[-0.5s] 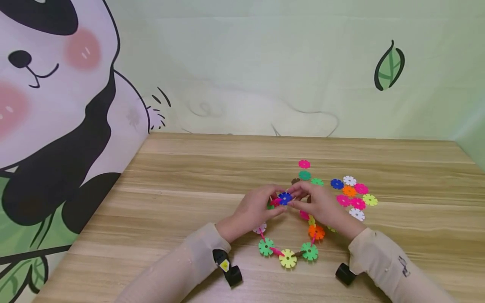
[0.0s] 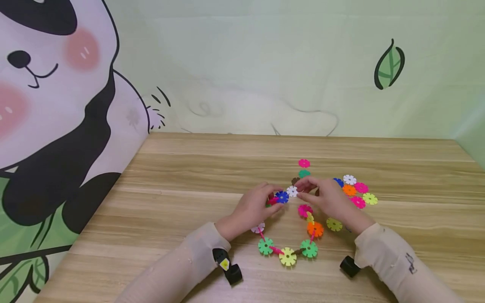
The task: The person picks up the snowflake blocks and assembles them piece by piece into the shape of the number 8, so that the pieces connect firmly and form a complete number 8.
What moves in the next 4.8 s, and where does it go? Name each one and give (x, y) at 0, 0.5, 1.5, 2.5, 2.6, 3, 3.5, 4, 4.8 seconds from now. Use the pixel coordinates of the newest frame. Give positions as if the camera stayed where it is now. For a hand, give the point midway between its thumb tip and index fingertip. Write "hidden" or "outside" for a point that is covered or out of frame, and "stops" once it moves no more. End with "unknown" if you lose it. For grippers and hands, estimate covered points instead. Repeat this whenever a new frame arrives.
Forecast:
dark blue snowflake block: (282, 197) (281, 198) (280, 199) (279, 199) (279, 199) (278, 199) (277, 199) (276, 199) (273, 200)
light green snowflake block: (317, 180) (317, 180) (316, 183) (296, 193) (292, 197) (289, 198) (287, 199) (286, 198) (285, 202)
right hand: (290, 188) (313, 180) (308, 181) (294, 191) (290, 194) (287, 196) (285, 199) (282, 197) (287, 201)

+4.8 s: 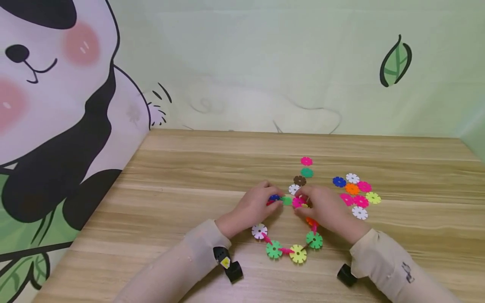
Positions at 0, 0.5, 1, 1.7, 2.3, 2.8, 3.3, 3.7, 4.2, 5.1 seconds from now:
multicolored snowflake block chain: (298, 253) (300, 255) (301, 254) (299, 248) (291, 230) (288, 221) (289, 221) (289, 221) (289, 220) (289, 216)
dark blue snowflake block: (274, 199) (271, 199) (272, 201) (269, 195) (261, 184) (254, 182) (254, 184) (255, 186) (257, 183) (263, 178)
light green snowflake block: (287, 201) (284, 202) (285, 201) (281, 196) (272, 185) (264, 182) (264, 182) (264, 182) (266, 179) (272, 177)
white snowflake block: (294, 189) (294, 189) (294, 189) (294, 189) (294, 189) (294, 189) (297, 188) (300, 190) (305, 191) (300, 215)
left hand: (277, 196) (276, 197) (277, 197) (274, 191) (266, 182) (259, 177) (280, 186) (287, 216) (285, 216) (285, 212)
right hand: (289, 199) (287, 201) (285, 200) (282, 192) (294, 183) (288, 186) (288, 187) (293, 187) (298, 187) (294, 212)

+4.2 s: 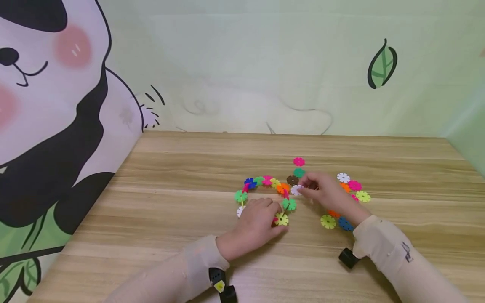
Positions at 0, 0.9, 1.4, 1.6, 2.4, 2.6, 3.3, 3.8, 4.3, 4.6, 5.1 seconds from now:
white snowflake block: (296, 190) (292, 215) stops
pink snowflake block: (337, 197) (337, 197) (337, 197) (337, 197) (337, 197) (337, 197) (337, 197) (337, 197) (337, 195) (337, 196) (303, 212)
left hand: (278, 216) (278, 212) (278, 211) (278, 211) (278, 209) (279, 211) (277, 208) (285, 206) stops
right hand: (291, 187) (287, 212) (284, 210) (284, 210) (284, 209) (283, 211) (290, 201) (314, 194) (324, 194) (324, 191) (296, 205)

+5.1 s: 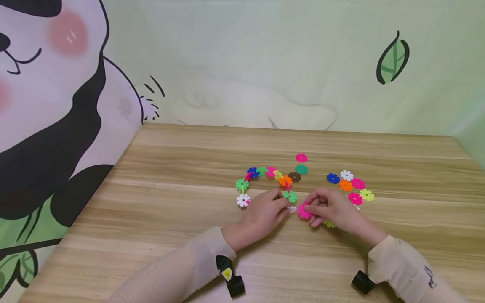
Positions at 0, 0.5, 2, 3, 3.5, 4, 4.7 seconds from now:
multicolored snowflake block chain: (280, 210) (282, 208) (265, 192) (264, 191) (263, 191) (261, 195) (282, 212)
dark blue snowflake block: (253, 173) (259, 171) (246, 173) (245, 173) (244, 173) (240, 178) (229, 194)
light green snowflake block: (262, 171) (268, 171) (255, 171) (254, 170) (252, 171) (249, 175) (236, 188)
pink snowflake block: (305, 211) (301, 212) (296, 206) (294, 204) (293, 202) (294, 201) (292, 196)
yellow snowflake block: (330, 223) hidden (329, 219) (304, 207) (303, 205) (302, 203) (301, 193)
right hand: (297, 203) (293, 203) (318, 214) (299, 204) (298, 204) (296, 201) (295, 191)

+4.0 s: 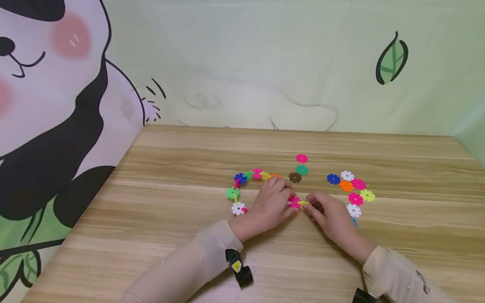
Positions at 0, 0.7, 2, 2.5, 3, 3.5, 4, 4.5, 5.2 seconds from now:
multicolored snowflake block chain: (261, 195) (283, 213) (288, 213) (290, 212) (290, 212) (289, 210) (287, 209) (288, 213) (289, 214)
dark blue snowflake block: (240, 178) (229, 195) (241, 234) (246, 235) (245, 234) (244, 233) (243, 235) (243, 237) (244, 238)
light green snowflake block: (249, 175) (237, 189) hidden hidden hidden hidden hidden hidden hidden
pink snowflake block: (294, 201) (293, 196) (285, 193) (291, 195) stops
yellow snowflake block: (303, 203) (301, 193) (290, 187) (293, 186) (292, 185) (290, 183) (288, 183) (291, 186) (291, 187)
left hand: (289, 199) (285, 195) (279, 194) (285, 187) (285, 185) (284, 185) (281, 185) (284, 187) (285, 188)
right hand: (297, 202) (296, 191) (285, 184) (295, 177) (286, 175) stops

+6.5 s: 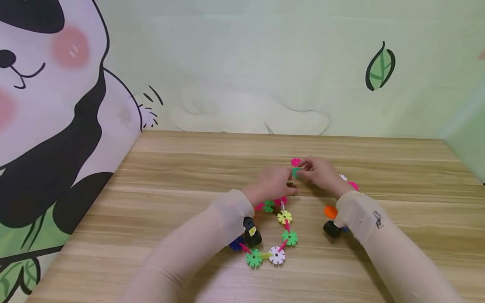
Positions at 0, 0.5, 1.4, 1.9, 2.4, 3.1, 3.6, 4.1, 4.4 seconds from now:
teal snowflake block: (296, 173) (297, 172) (302, 188) (300, 190) stops
right hand: (290, 169) (291, 170) (298, 187) (295, 188) (293, 188) (317, 180) (318, 179) (318, 179) (319, 175)

